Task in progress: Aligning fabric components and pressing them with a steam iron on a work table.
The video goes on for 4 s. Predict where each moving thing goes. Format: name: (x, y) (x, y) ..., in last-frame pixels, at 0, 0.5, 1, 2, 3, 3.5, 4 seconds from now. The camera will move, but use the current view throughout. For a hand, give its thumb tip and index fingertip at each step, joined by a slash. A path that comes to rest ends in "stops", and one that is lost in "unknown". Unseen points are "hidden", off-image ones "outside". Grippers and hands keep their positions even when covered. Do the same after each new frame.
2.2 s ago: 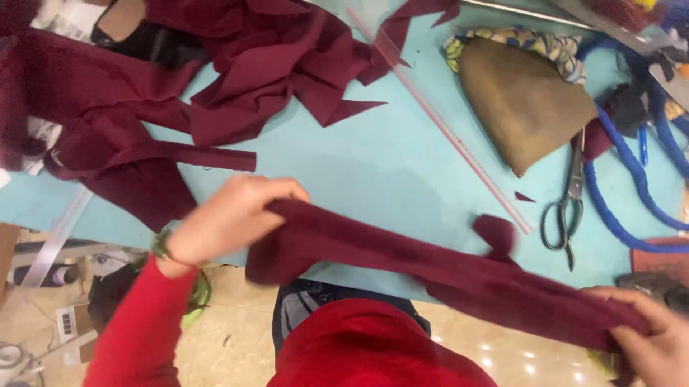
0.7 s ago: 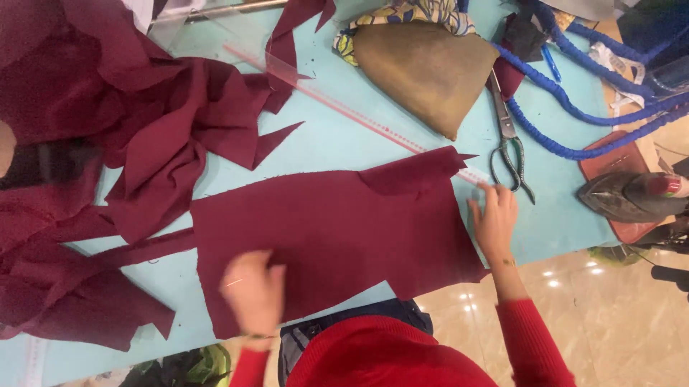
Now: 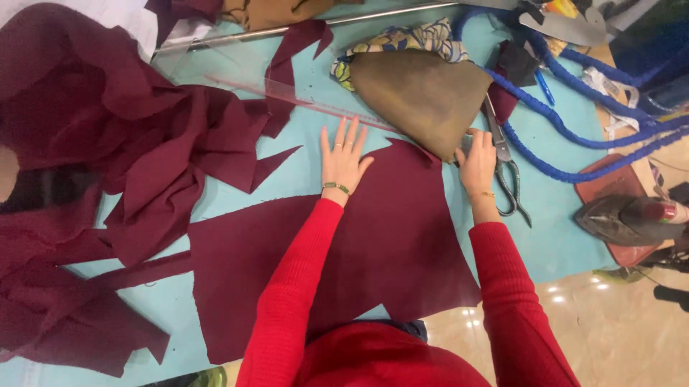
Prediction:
black and burgundy sewn garment piece: hidden hidden outside outside outside (59, 187) outside
olive tailor's ham: (422, 99) (422, 99) (426, 77) stops
left hand: (374, 156)/(365, 128) (259, 238)/(241, 210) (200, 236)/(183, 215) (161, 259)/(141, 248) (61, 215)/(55, 224) (16, 188)/(16, 200) (22, 171)/(3, 166)
right hand: (455, 151)/(468, 131) (458, 144)/(468, 128) (429, 133)/(433, 108) (413, 167)/(418, 146) (438, 175)/(441, 162) (417, 214)/(422, 196) (388, 226)/(394, 201)

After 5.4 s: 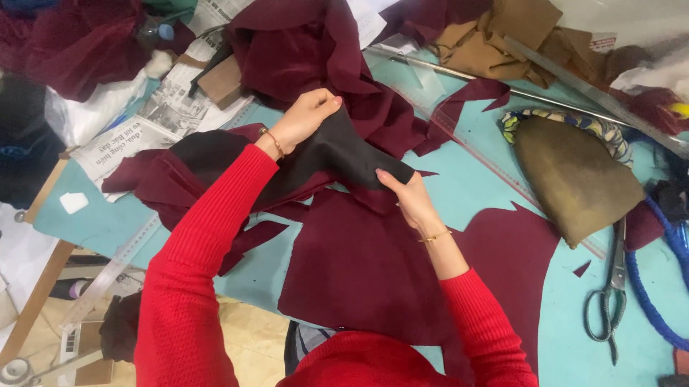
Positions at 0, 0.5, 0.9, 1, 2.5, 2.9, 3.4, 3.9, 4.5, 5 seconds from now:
black and burgundy sewn garment piece: (318, 161) (342, 192) (371, 232) (395, 308) (401, 282) (392, 284) stops
floral press cloth: (576, 121) (576, 121) (576, 121) (576, 121) (576, 121) (576, 121) (576, 121) (580, 135) (666, 163) outside
left hand: (338, 97)/(338, 109) (320, 206)/(309, 199) (295, 218)/(291, 211) (331, 306)/(322, 294) (499, 337)/(521, 305) (522, 361)/(541, 326) (517, 331)/(524, 295) (525, 385)/(518, 355) (514, 377)/(516, 362) (664, 357)/(653, 290)
right hand: (381, 166)/(379, 161) (442, 196)/(442, 193) (487, 245)/(476, 258) (514, 311)/(498, 315) (528, 322)/(540, 313) (535, 345)/(545, 335) (581, 301)/(589, 289) (611, 155)/(618, 151) outside outside

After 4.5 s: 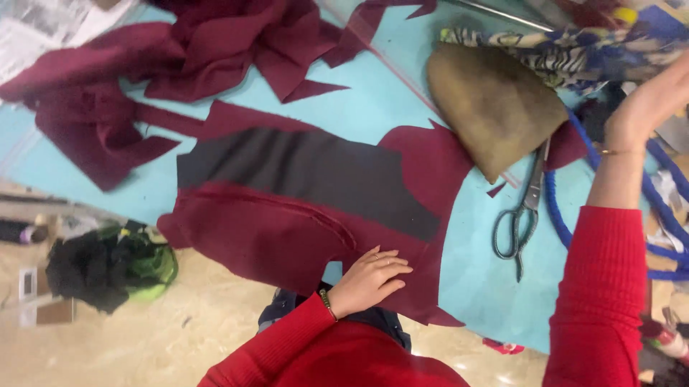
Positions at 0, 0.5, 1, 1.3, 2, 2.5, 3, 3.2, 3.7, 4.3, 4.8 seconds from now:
floral press cloth: (571, 54) (568, 221) (534, 260) (555, 210) (448, 204) (402, 224) (468, 171) (478, 161) (415, 216) (409, 212) (409, 212)
left hand: (402, 282)/(410, 271) (490, 225)/(489, 157) (477, 184)/(485, 183) (472, 133)/(465, 139) (332, 166)/(347, 170) (295, 220)/(312, 215) (318, 95)/(333, 97) (313, 83)/(330, 90) (281, 199)/(298, 193) (384, 245)/(392, 219) (388, 247)/(386, 209)
right hand: outside/(671, 63) (648, 114)/(635, 141) (575, 249)/(585, 227) (672, 227)/(673, 220) (579, 309)/(575, 290) (518, 312)/(507, 310) (641, 230)/(630, 217) (650, 240)/(642, 231) (521, 309)/(513, 300) (412, 262)/(424, 231) (442, 259)/(468, 235)

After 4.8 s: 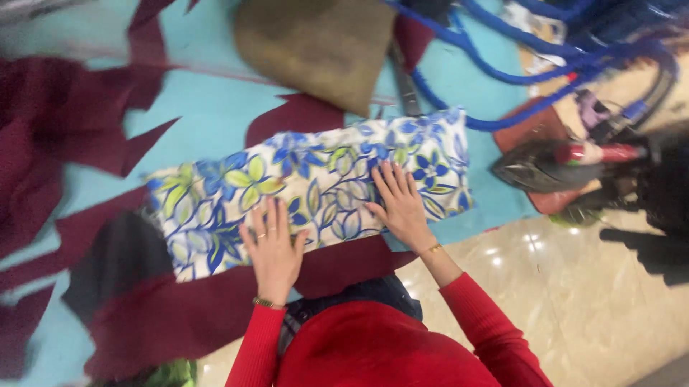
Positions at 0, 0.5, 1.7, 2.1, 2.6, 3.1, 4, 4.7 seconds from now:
steam iron with red handle: (554, 164) (554, 164) (548, 166) (540, 176) (325, 212) (290, 219) (282, 223) (297, 216)
left hand: (309, 232)/(283, 202) (359, 236)/(343, 198) (342, 275)/(334, 240) (339, 280)/(331, 247) (336, 288)/(328, 256) (337, 294)/(335, 267) (327, 311)/(330, 291) (318, 310)/(321, 292)
right hand: (365, 207)/(372, 172) (573, 195)/(610, 176) (597, 175)/(607, 146) (580, 170)/(579, 161) (334, 222)/(341, 186) (288, 233)/(305, 204) (281, 211)/(275, 191) (343, 227)/(322, 184)

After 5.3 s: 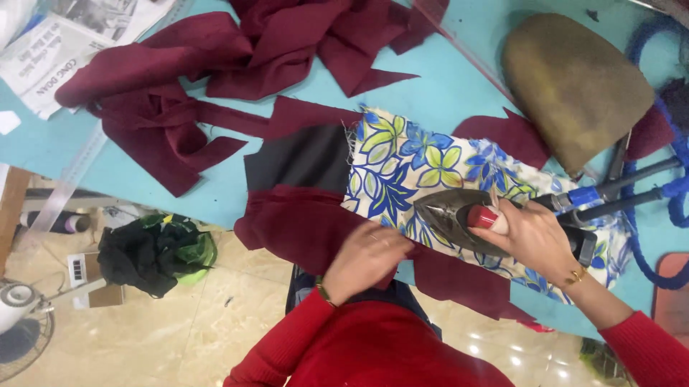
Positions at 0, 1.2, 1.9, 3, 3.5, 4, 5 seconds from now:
left hand: (398, 250)/(406, 246) (246, 180)/(249, 177) (226, 178)/(247, 174) (277, 198)/(259, 171) (277, 199)/(262, 172) (261, 190)/(248, 172) (402, 234)/(405, 220)
right hand: (475, 234)/(496, 195) (482, 232)/(510, 218) (478, 232)/(503, 206) (481, 234)/(504, 205) (480, 232)/(505, 210) (476, 233)/(501, 210) (472, 217)/(505, 211)

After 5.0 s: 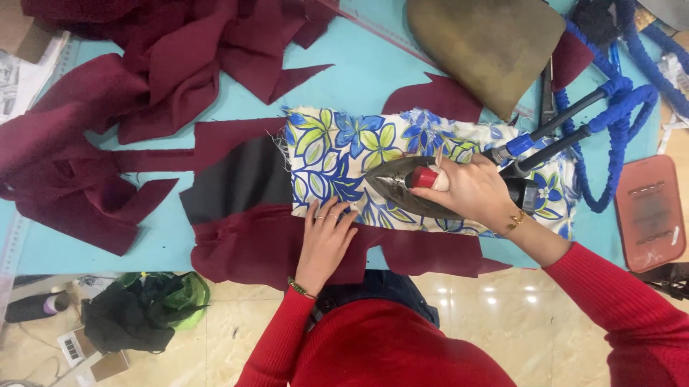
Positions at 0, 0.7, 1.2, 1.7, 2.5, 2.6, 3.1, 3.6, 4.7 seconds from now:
floral press cloth: (420, 148) (420, 148) (420, 148) (420, 148) (450, 126) (526, 80) (558, 74) stops
steam iron with red handle: (433, 186) (446, 200) (590, 249) (651, 231) (656, 227) stops
left hand: (357, 227)/(355, 213) (363, 229)/(361, 214) (420, 240)/(420, 223) (416, 234)/(420, 226) (420, 194)/(421, 178) (392, 205)/(389, 189) (360, 223)/(348, 193) (349, 224)/(339, 195) (287, 205)/(271, 178)
right hand: (413, 192)/(444, 176) (449, 222)/(469, 198) (649, 250)/(634, 223) outside (523, 105)/(528, 101) (639, 35)/(669, 29) (438, 174)/(456, 140) (432, 202)/(450, 171) (443, 206)/(466, 177)

